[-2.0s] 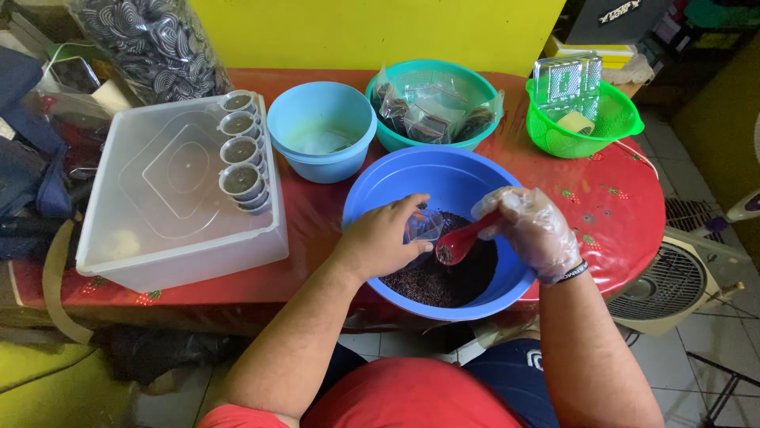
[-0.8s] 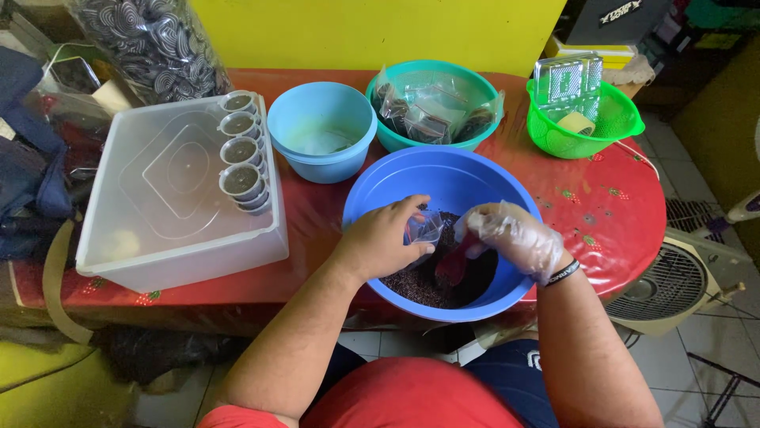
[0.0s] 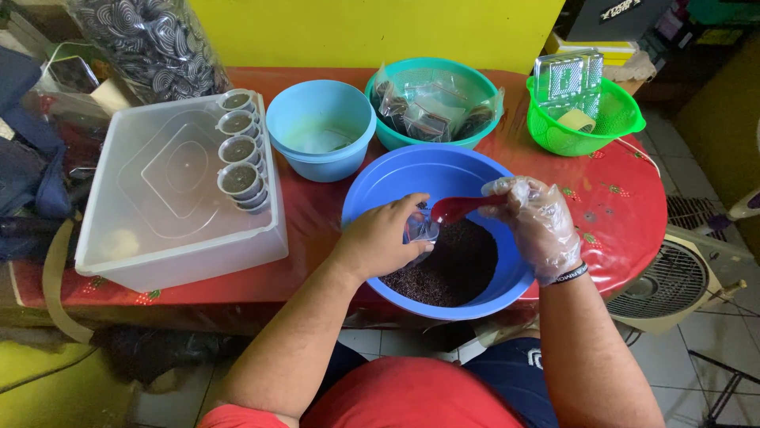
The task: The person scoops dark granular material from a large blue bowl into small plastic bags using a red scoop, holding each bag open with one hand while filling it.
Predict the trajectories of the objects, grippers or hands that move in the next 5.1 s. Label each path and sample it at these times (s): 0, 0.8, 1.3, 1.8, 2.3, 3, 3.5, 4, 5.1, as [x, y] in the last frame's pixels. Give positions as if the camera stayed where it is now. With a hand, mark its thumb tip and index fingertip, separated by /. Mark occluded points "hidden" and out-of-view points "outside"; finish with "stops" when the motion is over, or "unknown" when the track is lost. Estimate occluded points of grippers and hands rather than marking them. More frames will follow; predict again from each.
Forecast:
red plastic scoop: [461, 208] [458, 258] [461, 252] [460, 211] [456, 248] [466, 238] [460, 207] [464, 240] [463, 229]
right hand: [506, 187]/[501, 191] [458, 241]/[457, 236] [480, 209]/[466, 218] [505, 189]/[501, 191] [466, 221]/[460, 226] [501, 198]/[493, 202] [508, 187]/[508, 188] [476, 206]/[469, 213] [501, 197]/[496, 198]

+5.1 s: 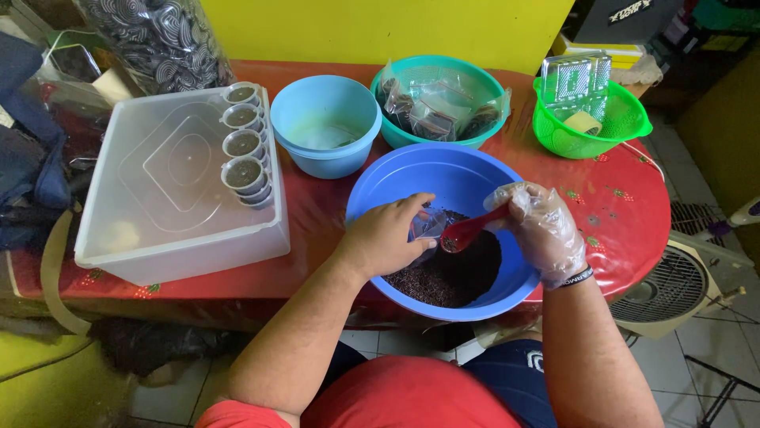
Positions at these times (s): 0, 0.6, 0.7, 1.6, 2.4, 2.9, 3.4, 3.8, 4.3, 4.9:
red plastic scoop: [469, 229] [470, 218] [471, 214] [462, 250] [463, 261] stops
right hand: [509, 198]/[504, 199] [512, 189]/[510, 192] [515, 186]/[513, 191] [469, 218]/[464, 225] [460, 243]/[462, 237] [462, 238]/[462, 233] [461, 242]/[464, 235] [458, 241]/[466, 238] stops

